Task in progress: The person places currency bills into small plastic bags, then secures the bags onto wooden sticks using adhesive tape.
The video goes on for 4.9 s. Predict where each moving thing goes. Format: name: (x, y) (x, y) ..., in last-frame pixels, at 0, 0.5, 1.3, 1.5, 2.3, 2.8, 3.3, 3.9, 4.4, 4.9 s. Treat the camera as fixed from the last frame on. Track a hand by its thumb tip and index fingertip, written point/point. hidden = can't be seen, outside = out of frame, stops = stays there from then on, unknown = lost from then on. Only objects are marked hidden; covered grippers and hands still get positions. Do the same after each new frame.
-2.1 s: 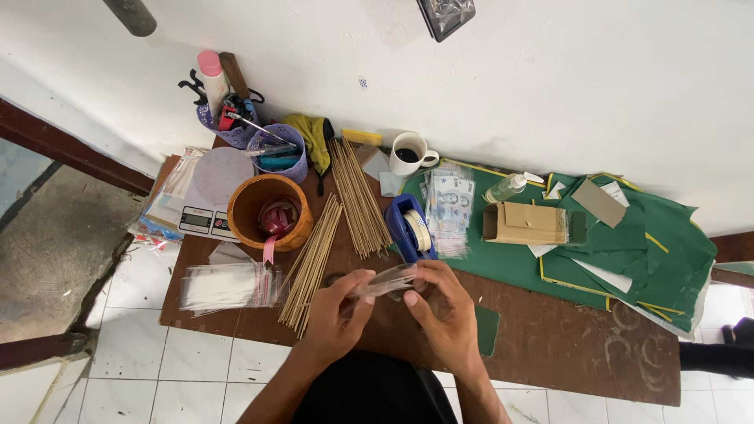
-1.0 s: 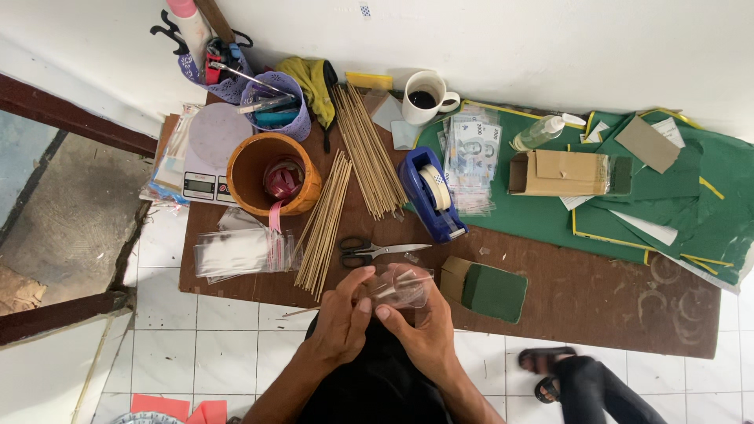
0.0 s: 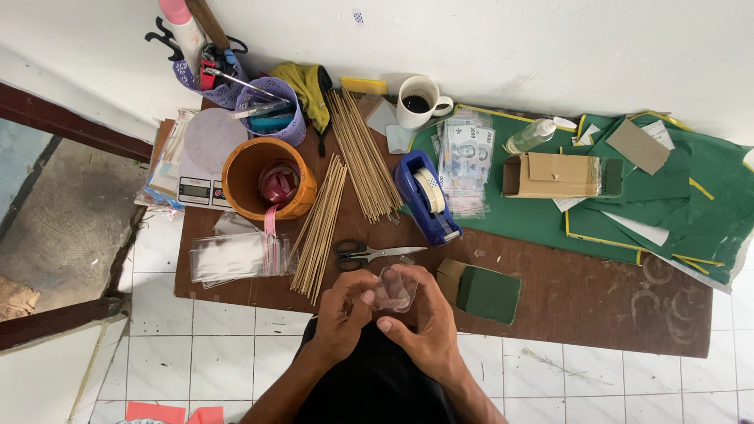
clear plastic bag on a wooden stick: (394, 292) (395, 303) (409, 258) (401, 240) (392, 240) (387, 242) (376, 247) (361, 239) (358, 230) (354, 244)
left hand: (369, 295)/(378, 282) (382, 289)/(393, 289) (397, 280)/(404, 267) (391, 264)/(396, 250) (381, 263)/(389, 260) (379, 278)/(395, 256) (383, 278)/(394, 270) (354, 263)/(373, 232) (368, 266)/(377, 241) (372, 276)/(374, 254)
right hand: (382, 316)/(393, 270) (411, 305)/(402, 289) (426, 261)/(422, 252) (415, 257)/(417, 255) (404, 267)/(407, 262) (401, 260)/(402, 252) (389, 261)/(390, 257) (397, 273)/(398, 269) (382, 278)/(387, 269) (380, 274)/(380, 274)

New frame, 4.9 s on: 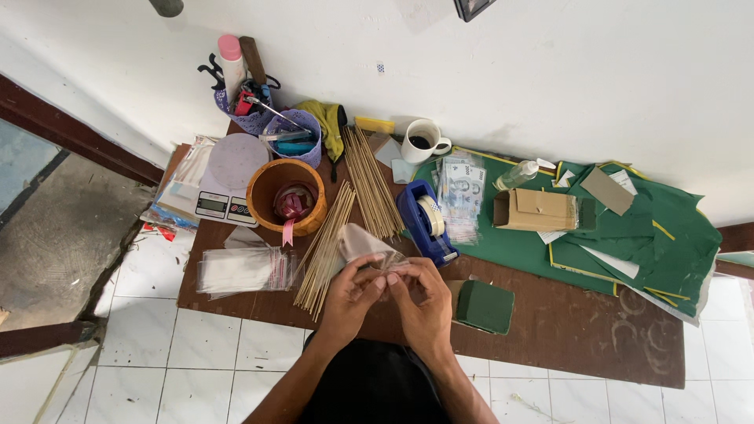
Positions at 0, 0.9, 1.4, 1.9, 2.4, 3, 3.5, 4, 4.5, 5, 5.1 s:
clear plastic bag on a wooden stick: (369, 251) (377, 272) (391, 282) (400, 289) (401, 299) (399, 286) (393, 282) (389, 271) (388, 262) stops
left hand: (383, 283)/(384, 263) (371, 276)/(371, 258) (369, 287)/(375, 278) (381, 306)/(388, 303) (378, 309)/(368, 301) (376, 299)/(392, 279) (372, 298)/(367, 295) (374, 281)/(368, 302) stops
right hand: (393, 276)/(393, 277) (380, 322)/(385, 323) (415, 299)/(409, 295) (417, 252)/(395, 261) (393, 273)/(377, 260) (393, 262)/(384, 272) (396, 258)/(381, 272) (408, 256)/(388, 271) (383, 263)/(379, 233) (394, 250)/(385, 222) (390, 249)/(383, 223)

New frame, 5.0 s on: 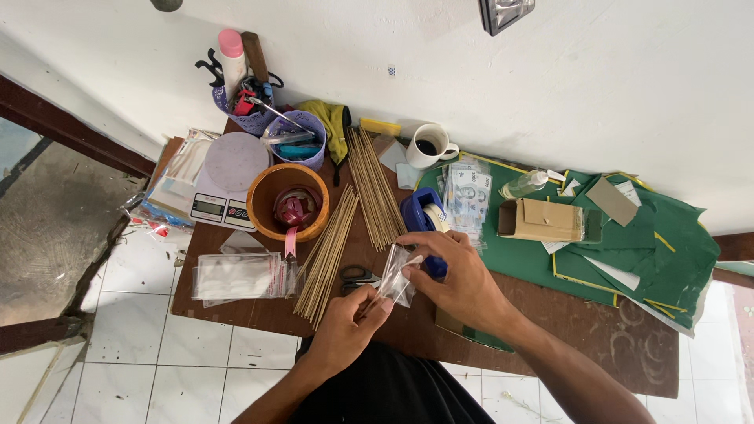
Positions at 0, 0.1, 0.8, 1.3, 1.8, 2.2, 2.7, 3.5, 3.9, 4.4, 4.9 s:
clear plastic bag on a wooden stick: (396, 277) (397, 277) (390, 270) (385, 273) (381, 277) (381, 280) (382, 279) (385, 280) (391, 282) (392, 285) (403, 328)
left hand: (391, 303)/(379, 319) (388, 302)/(378, 322) (383, 297)/(384, 282) (386, 294)/(383, 298) (373, 301)/(370, 307) (379, 306)/(381, 307) (380, 305)/(383, 303) (373, 299)/(374, 311) (370, 294)/(374, 310) (369, 299)/(380, 314) (379, 339)/(385, 338)
right hand: (407, 271)/(398, 241) (403, 271)/(396, 242) (398, 271)/(395, 238) (398, 269)/(395, 233) (406, 286)/(406, 273) (394, 286)/(399, 280) (395, 291)/(409, 291) (405, 296)/(410, 294) (414, 295)/(418, 294) (404, 300)/(415, 268) (384, 346)/(410, 304)

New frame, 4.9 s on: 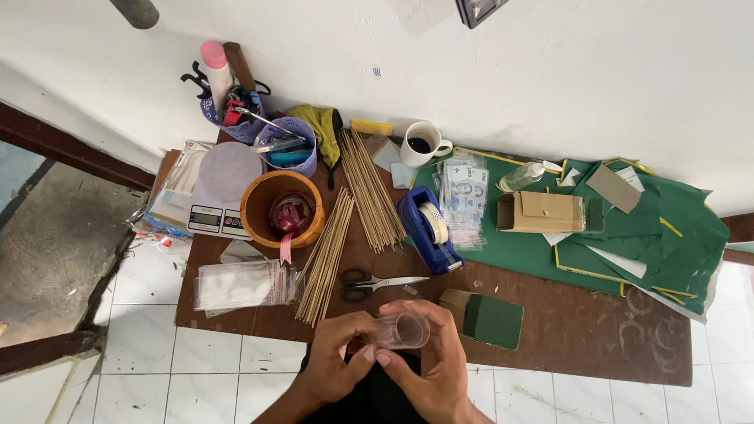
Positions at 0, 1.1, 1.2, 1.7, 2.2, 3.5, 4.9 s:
clear plastic bag on a wooden stick: (399, 331) (399, 300) (400, 296) (399, 324) (403, 331) (404, 297) (424, 296)
left hand: (376, 343)/(382, 342) (374, 312)/(369, 303) (373, 317)/(371, 314) (368, 326)/(370, 311) (380, 338)/(391, 337) (380, 327)/(378, 308) (391, 304)/(403, 313)
right hand: (380, 351)/(404, 307) (431, 310)/(440, 284) (417, 322)/(429, 287) (405, 330)/(402, 318) (411, 330)/(410, 325) (444, 286)/(445, 284) (463, 239)/(429, 253)

